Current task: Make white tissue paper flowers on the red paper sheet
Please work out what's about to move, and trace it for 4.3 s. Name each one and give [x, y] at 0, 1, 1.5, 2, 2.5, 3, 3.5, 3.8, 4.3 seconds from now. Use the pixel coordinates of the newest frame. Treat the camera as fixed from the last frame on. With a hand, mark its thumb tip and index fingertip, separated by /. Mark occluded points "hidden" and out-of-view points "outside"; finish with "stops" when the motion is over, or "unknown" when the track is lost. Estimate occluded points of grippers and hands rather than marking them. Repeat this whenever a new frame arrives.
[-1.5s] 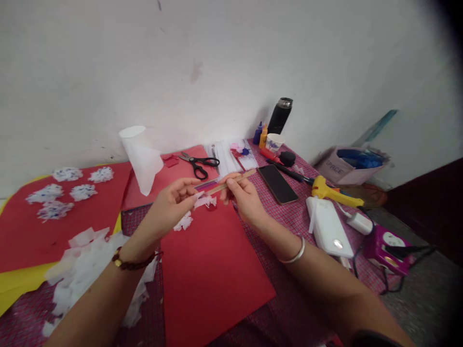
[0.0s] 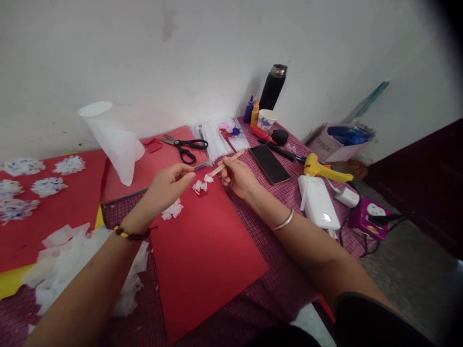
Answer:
wooden craft stick: [226, 164] [222, 170] [228, 165] [229, 165] [221, 166] [217, 184] [214, 190] [207, 197] [205, 195]
small white tissue square: hidden hidden hidden hidden hidden [139, 252] [162, 214] [174, 214] [173, 211]
left hand: [196, 176]/[197, 175] [201, 186]/[200, 186] [197, 179]/[201, 184] [135, 208]/[136, 210] [131, 253]/[130, 254] [133, 252]/[130, 253] [165, 219]/[163, 217] [178, 209]/[179, 210] [165, 200]/[175, 207]
right hand: [221, 157]/[220, 166] [214, 170]/[214, 176] [221, 161]/[221, 168] [223, 161]/[222, 169] [213, 161]/[215, 171] [209, 180]/[212, 189] [207, 187]/[204, 191] [198, 198]/[193, 201] [199, 195]/[194, 196]

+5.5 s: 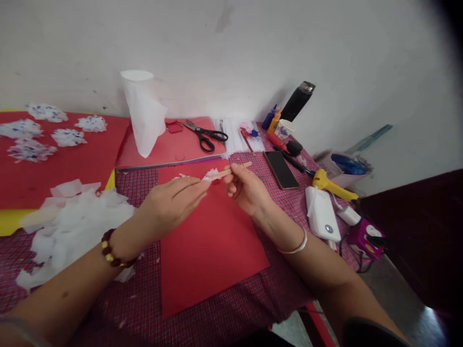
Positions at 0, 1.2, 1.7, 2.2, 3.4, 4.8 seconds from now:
wooden craft stick: [230, 172] [243, 163] [239, 173] [239, 173] [239, 171] [243, 170]
small white tissue square: hidden hidden [145, 222] hidden [197, 177] [214, 181]
left hand: [201, 193]/[208, 188] [209, 238]/[211, 238] [141, 215]/[149, 210] unknown

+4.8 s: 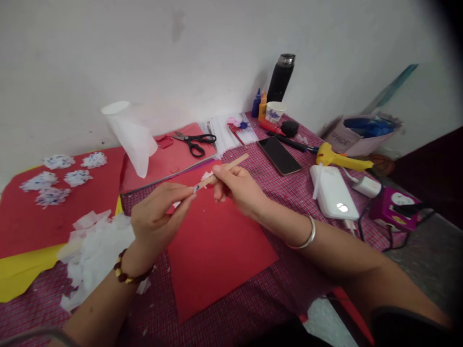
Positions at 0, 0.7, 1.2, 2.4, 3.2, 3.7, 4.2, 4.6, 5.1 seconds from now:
wooden craft stick: [223, 171] [235, 162] [236, 162] [234, 165] stops
small white tissue square: [196, 189] [212, 175] hidden hidden hidden hidden hidden hidden hidden
small white tissue square: hidden hidden hidden hidden hidden hidden [139, 219] [148, 227] [157, 229]
left hand: [192, 196]/[196, 194] [199, 189]/[199, 190] [205, 180]/[205, 183] [184, 176]/[186, 174] [152, 239]/[144, 245] [128, 234]/[137, 221] [137, 221]/[131, 230] [146, 236]/[153, 225] [151, 233]/[154, 231]
right hand: [212, 165]/[212, 182] [226, 160]/[227, 165] [227, 159]/[228, 165] [226, 160]/[227, 167] [224, 164]/[227, 170] stops

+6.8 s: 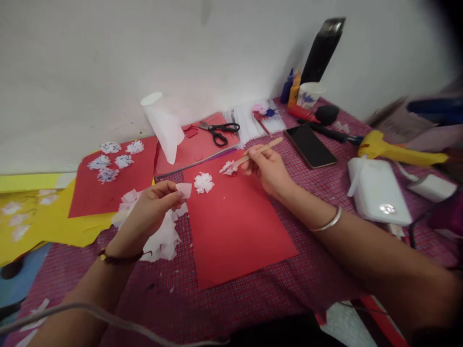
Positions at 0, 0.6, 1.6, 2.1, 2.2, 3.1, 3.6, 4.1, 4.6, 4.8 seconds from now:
wooden craft stick: [258, 151] [246, 159] [249, 158] [249, 147] [257, 147] [249, 157] [256, 155] [249, 162] [249, 157] [250, 156]
small white tissue square: [184, 191] [213, 180] [216, 169] [222, 165] [233, 164] hidden hidden hidden hidden hidden
small white tissue square: hidden hidden hidden hidden hidden [182, 209] [182, 209] [182, 210] [212, 177] [218, 177]
left hand: [185, 196]/[180, 196] [211, 181]/[213, 181] [215, 174]/[218, 171] [213, 167]/[216, 158] [215, 171]/[217, 163] [233, 212]/[232, 213] [198, 193]/[203, 194] [185, 212]/[181, 213] [215, 173]/[216, 180] [220, 173]/[222, 180]
right hand: [246, 147]/[247, 156] [238, 156]/[236, 163] [237, 157]/[236, 162] [242, 148]/[240, 152] [246, 148]/[246, 152] [238, 163]/[236, 168] [246, 155]/[249, 160] [239, 162]/[244, 167] [240, 154]/[241, 159] [239, 156]/[239, 160]

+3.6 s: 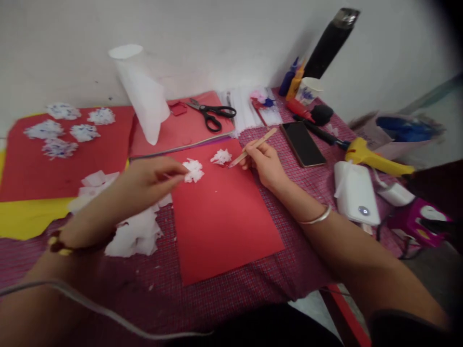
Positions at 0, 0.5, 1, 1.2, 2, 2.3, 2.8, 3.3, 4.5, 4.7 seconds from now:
wooden craft stick: [254, 147] [246, 152] [251, 147] [251, 147] [248, 146] [249, 147] [249, 148] [258, 144] [248, 154] [247, 154]
small white tissue square: [165, 200] [163, 200] [206, 165] [212, 166] [214, 160] [217, 156] [217, 163] [228, 154] hidden hidden
left hand: [187, 183]/[191, 184] [168, 202]/[163, 204] [208, 162]/[208, 169] [214, 161]/[214, 169] [215, 165]/[218, 165] [211, 159]/[215, 155] [216, 159]/[219, 161] [218, 163]/[219, 167] [211, 154]/[217, 153] [211, 154]/[218, 152]
right hand: [244, 145]/[246, 151] [236, 151]/[240, 158] [243, 143]/[240, 148] [241, 145]/[238, 150] [242, 144]/[238, 145] [239, 145]/[237, 148] [235, 148]/[234, 152] [253, 134]/[249, 143] [235, 149]/[232, 158] [234, 152]/[231, 160]

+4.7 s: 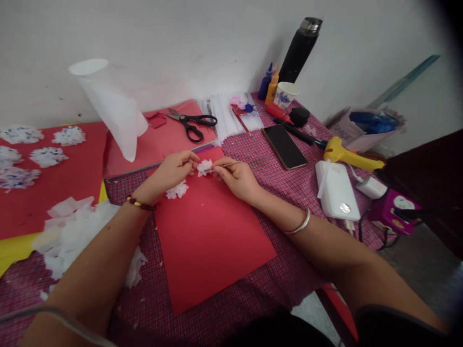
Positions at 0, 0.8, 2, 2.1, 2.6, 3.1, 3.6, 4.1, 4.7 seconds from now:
wooden craft stick: [230, 165] [226, 169] [226, 170] [226, 170] [225, 170] [236, 158] [229, 166] [227, 167] [225, 174]
small white tissue square: hidden hidden hidden hidden [95, 265] [181, 182] [191, 191] [191, 194] [196, 208]
left hand: [194, 167]/[201, 164] [136, 240]/[135, 236] [104, 266]/[104, 270] [116, 262]/[111, 266] [101, 260]/[103, 266] [184, 187]/[180, 189] [194, 196]/[195, 196] [194, 197]/[195, 182] [192, 193]/[192, 209]
right hand: [216, 165]/[215, 172] [217, 163]/[219, 174] [216, 163]/[219, 174] [216, 163]/[219, 174] [215, 165]/[219, 175] [230, 155]/[223, 158] [223, 161]/[220, 168] [221, 162]/[219, 169] [217, 169]/[217, 177]

